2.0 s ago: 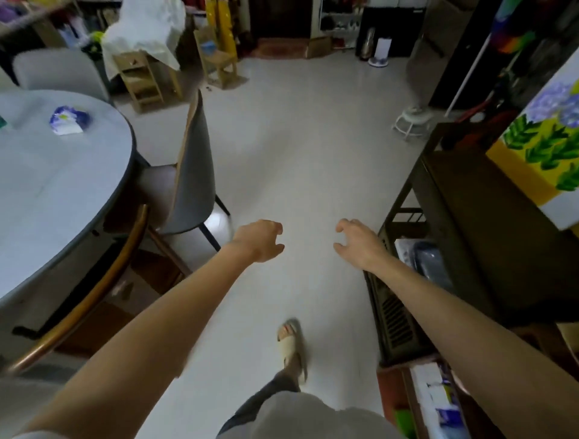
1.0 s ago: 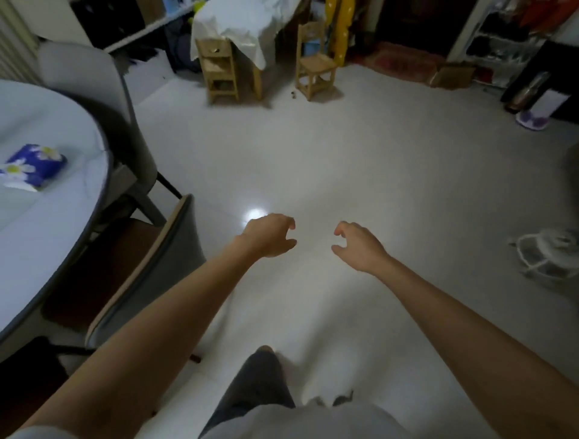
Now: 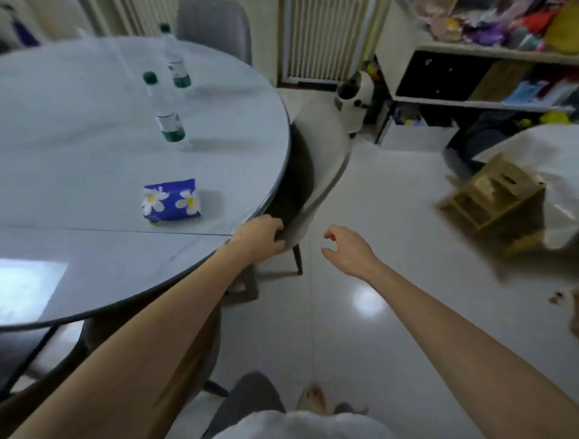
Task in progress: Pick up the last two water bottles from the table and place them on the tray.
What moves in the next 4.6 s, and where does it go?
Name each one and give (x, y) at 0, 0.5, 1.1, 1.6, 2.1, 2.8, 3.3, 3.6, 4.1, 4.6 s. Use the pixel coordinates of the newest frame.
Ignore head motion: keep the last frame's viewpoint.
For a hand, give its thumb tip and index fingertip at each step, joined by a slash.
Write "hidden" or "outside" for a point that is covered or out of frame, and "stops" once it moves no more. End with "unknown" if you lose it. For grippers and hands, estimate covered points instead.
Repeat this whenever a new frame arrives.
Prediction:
clear water bottle with green cap: (166, 112) (166, 112) (163, 106) (160, 111) (170, 123) (171, 134) (190, 238) (267, 351) outside hidden
clear water bottle with green cap: (176, 61) (176, 61) (176, 61) (177, 59) (203, 91) (215, 104) (212, 168) (251, 247) outside outside
left hand: (285, 241)/(283, 229) (189, 125)/(151, 115) (175, 96)/(160, 100) (167, 98)/(156, 101) (176, 106)/(166, 113) (172, 99)/(168, 120) (190, 197)/(174, 223) (263, 327)/(254, 332) outside unknown
right hand: (323, 249)/(327, 237) (240, 135)/(241, 130) (203, 93)/(206, 87) (171, 70)/(179, 58) (194, 92)/(196, 92) (204, 98)/(197, 111) (203, 168)/(193, 184) (248, 258)/(236, 274) outside unknown

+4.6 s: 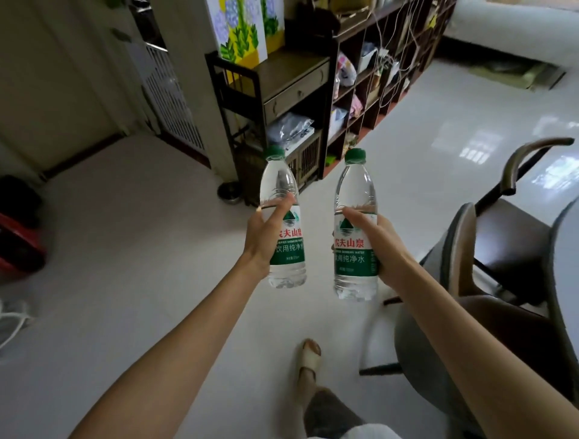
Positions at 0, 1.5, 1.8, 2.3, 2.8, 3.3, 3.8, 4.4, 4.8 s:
clear water bottle with green cap: (281, 218) (434, 15) outside outside outside outside outside outside outside
clear water bottle with green cap: (356, 225) (462, 15) (477, 0) outside outside outside outside outside outside
left hand: (293, 199)/(295, 205) (440, 18)/(435, 30) (460, 2)/(455, 13) outside outside outside outside outside outside
right hand: (341, 215)/(339, 217) (459, 19)/(457, 29) (474, 3)/(472, 11) outside outside outside outside outside outside

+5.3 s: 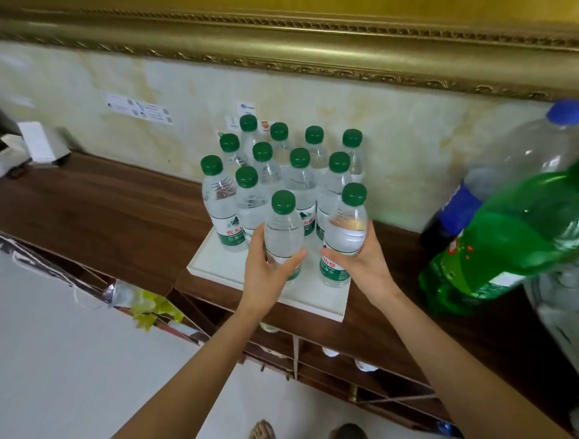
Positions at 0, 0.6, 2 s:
clear water bottle with green cap: (285, 237) (289, 227) (291, 218)
clear water bottle with green cap: (344, 235) (340, 237) (329, 226)
left hand: (303, 253)/(278, 222) (299, 271)/(276, 247) (282, 283)/(267, 268)
right hand: (321, 257)/(342, 217) (320, 271)/(339, 236) (313, 267)/(334, 239)

